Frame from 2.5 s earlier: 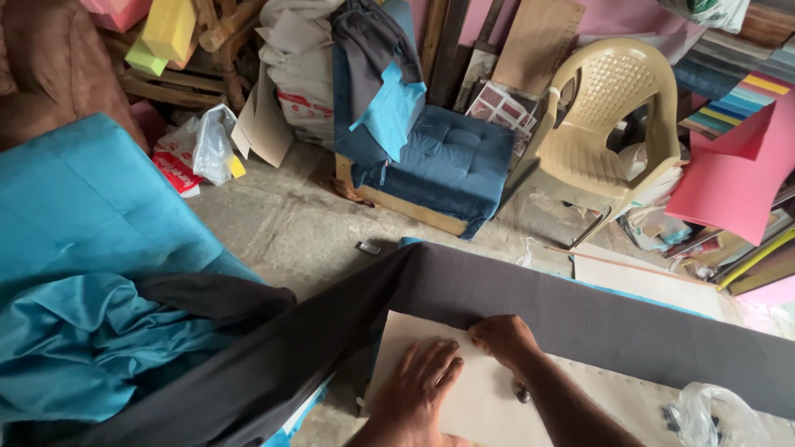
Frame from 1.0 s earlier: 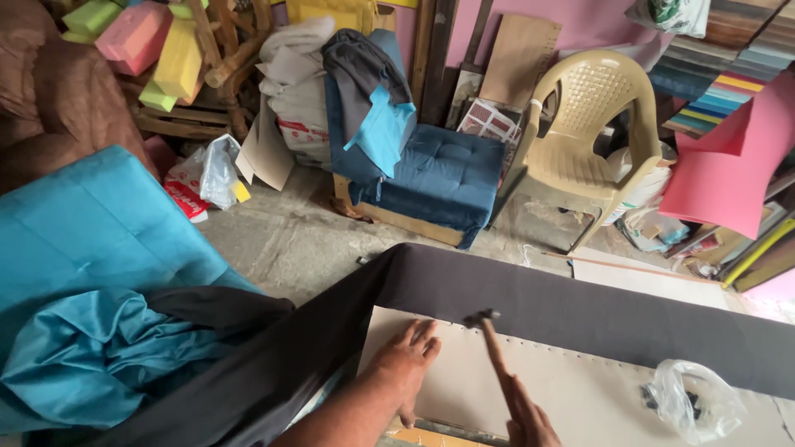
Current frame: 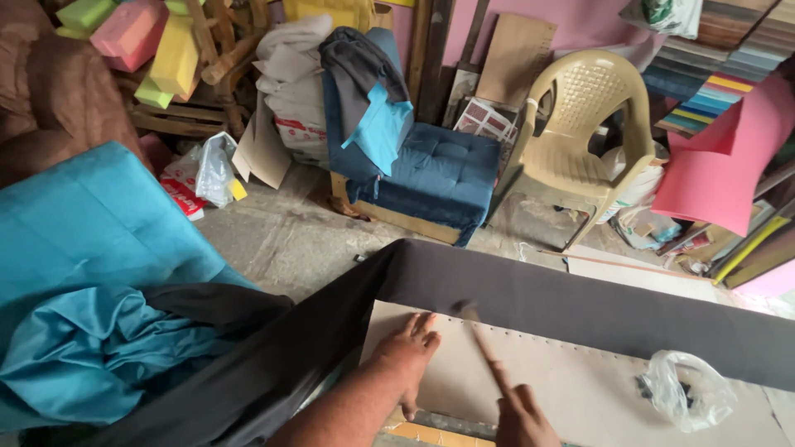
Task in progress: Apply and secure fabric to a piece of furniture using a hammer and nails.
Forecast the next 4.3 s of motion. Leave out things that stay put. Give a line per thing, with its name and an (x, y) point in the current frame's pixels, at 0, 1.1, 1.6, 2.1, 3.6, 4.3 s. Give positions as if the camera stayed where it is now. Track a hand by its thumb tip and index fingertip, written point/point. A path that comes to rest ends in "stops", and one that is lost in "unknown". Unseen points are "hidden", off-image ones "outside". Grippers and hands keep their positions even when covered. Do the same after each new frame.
wooden-handled hammer: (493, 363) (561, 390) stops
right hand: (509, 398)/(513, 359) (680, 402)/(667, 384) (683, 386)/(677, 383) (676, 371)/(667, 371) (448, 314)/(445, 322) (445, 314)/(443, 319)

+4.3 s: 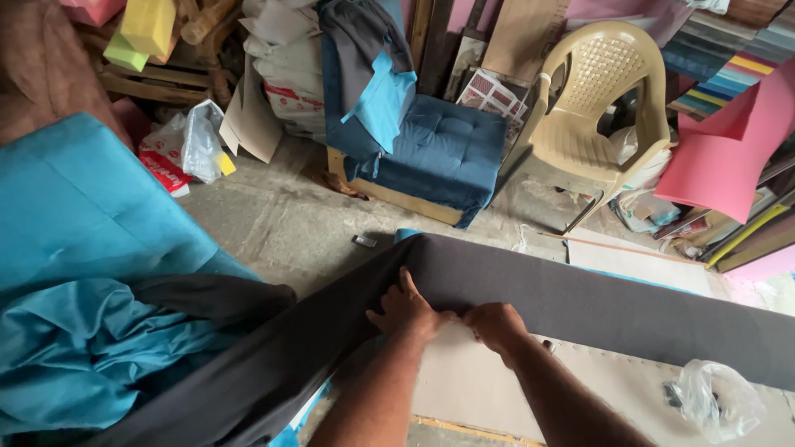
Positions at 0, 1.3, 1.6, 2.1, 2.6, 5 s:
wooden-handled hammer: (591, 395) (547, 384) (510, 370) (528, 361) (511, 360) (546, 381)
left hand: (456, 321)/(400, 268) (457, 384)/(445, 329) (451, 381)/(445, 327) (456, 378)/(445, 326) (450, 381)/(440, 328) (422, 321)/(369, 293)
right hand: (468, 320)/(465, 325) (588, 405)/(594, 389) (527, 411)/(529, 377) (538, 398)/(546, 365) (526, 400)/(522, 358) unknown

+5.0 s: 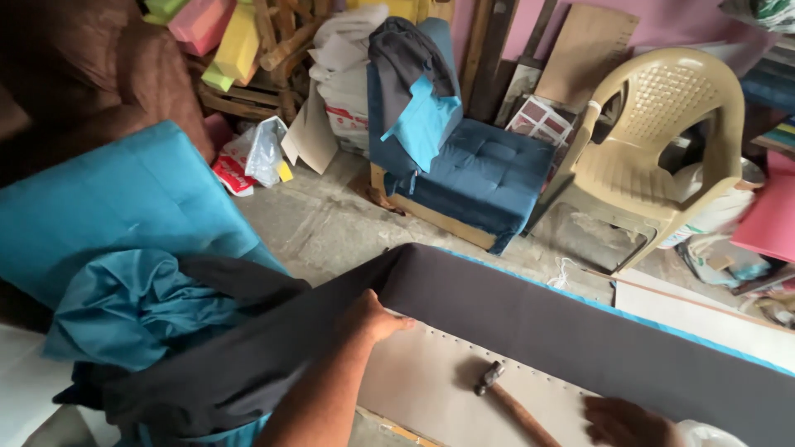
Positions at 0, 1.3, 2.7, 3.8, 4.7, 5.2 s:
wooden-handled hammer: (524, 416) (524, 416) (524, 416) (524, 416) (524, 416) (493, 378)
left hand: (412, 328)/(370, 294) (405, 314)/(374, 294) (415, 315)/(384, 271) (414, 314)/(384, 273) (415, 312)/(373, 284) (397, 303)/(377, 300)

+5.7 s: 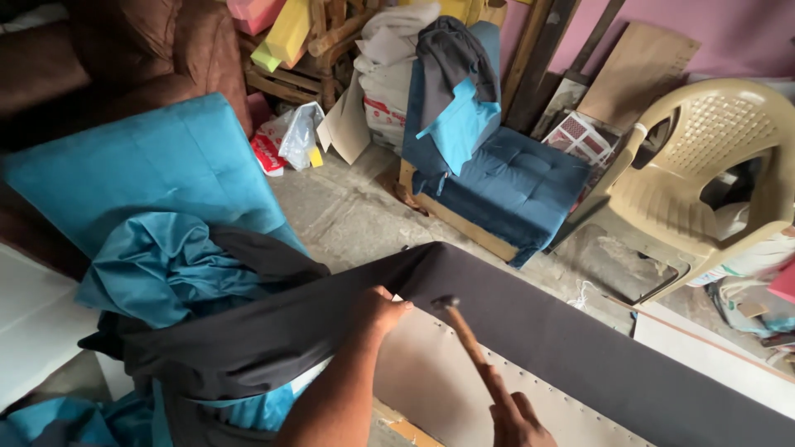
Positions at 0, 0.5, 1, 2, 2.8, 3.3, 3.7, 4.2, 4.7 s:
wooden-handled hammer: (479, 360) (488, 373) (508, 394) hidden (519, 409) stops
left hand: (410, 306)/(390, 299) (411, 306)/(389, 299) (408, 300)/(385, 296) (414, 372)/(426, 342) (460, 371)/(443, 320) (308, 352)/(295, 319) (301, 345)/(302, 333) (407, 325)/(396, 311) (412, 312)/(393, 300)
right hand: (503, 412)/(504, 377) (507, 412)/(495, 365) (530, 440)/(527, 400) unknown

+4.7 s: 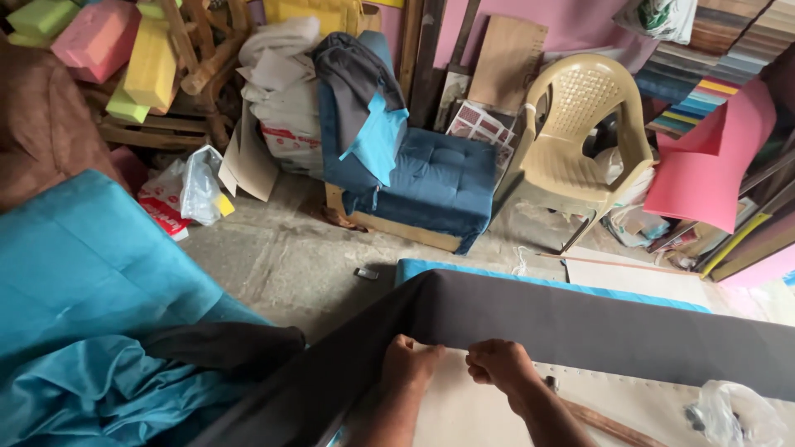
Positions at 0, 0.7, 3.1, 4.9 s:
wooden-handled hammer: (609, 425) (609, 425) (515, 363) (569, 414)
left hand: (443, 351)/(414, 345) (444, 349)/(418, 350) (417, 337)/(406, 346) (354, 402)/(335, 413)
right hand: (473, 352)/(470, 353) (463, 352)/(460, 357) (536, 391)/(530, 363) (708, 444)/(699, 432)

